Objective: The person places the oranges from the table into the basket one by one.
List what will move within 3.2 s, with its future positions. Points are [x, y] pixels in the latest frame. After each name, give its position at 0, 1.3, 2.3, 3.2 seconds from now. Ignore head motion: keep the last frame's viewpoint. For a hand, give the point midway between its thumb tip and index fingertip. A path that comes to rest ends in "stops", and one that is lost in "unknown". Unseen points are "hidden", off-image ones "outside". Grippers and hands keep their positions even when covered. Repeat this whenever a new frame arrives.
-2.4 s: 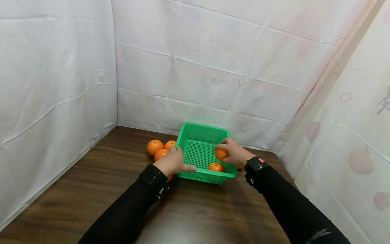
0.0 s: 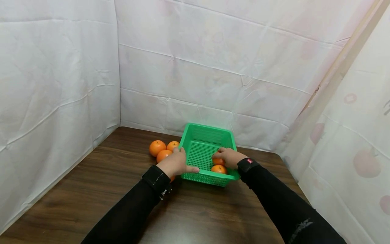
right hand: [216, 161] [215, 164] [221, 156] [231, 138]

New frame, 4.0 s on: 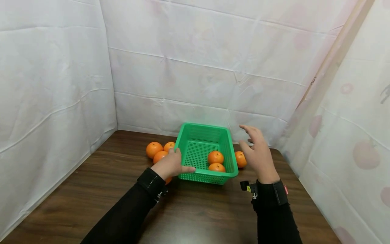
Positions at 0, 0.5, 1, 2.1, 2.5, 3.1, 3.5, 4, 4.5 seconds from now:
right hand: [241, 132] [248, 134] [243, 148] [234, 159] [235, 165] [231, 170] [233, 169] [236, 165] [238, 165]

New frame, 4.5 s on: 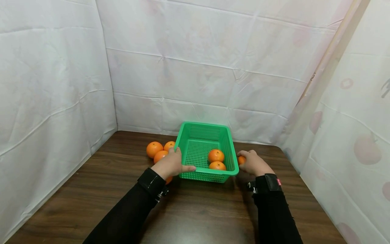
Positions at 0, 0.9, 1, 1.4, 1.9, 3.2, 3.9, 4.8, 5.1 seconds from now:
orange: [243, 161] [244, 157] [244, 157] [244, 156] [243, 156] [239, 154] [237, 153] stops
right hand: [239, 163] [238, 160] [238, 159] [238, 158] [237, 158] [234, 154] [232, 153] stops

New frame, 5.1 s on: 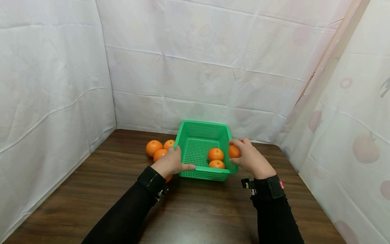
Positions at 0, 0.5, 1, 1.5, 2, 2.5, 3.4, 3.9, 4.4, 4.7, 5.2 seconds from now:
orange: [235, 152] [228, 153] [229, 153] [225, 153] [214, 156] [209, 155] [205, 157] [204, 157] [202, 160] [200, 161] [198, 162]
right hand: [229, 153] [223, 154] [223, 155] [219, 156] [207, 159] [203, 158] [198, 161] [197, 161] [195, 162] [193, 162] [191, 162]

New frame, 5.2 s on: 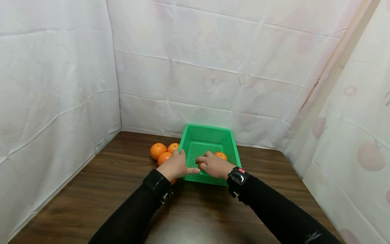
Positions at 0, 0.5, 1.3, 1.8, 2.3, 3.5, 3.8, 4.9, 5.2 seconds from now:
right hand: [196, 165] [195, 166] [192, 169] [192, 170] [192, 170] [194, 168] [195, 167] [198, 167] [207, 155]

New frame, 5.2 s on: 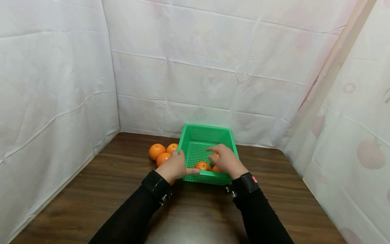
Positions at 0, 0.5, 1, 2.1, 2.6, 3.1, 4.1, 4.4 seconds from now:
left hand: [189, 161] [189, 161] [189, 160] [189, 159] [189, 160] [189, 159] [169, 163] [165, 163]
right hand: [206, 155] [228, 146] [227, 161] stops

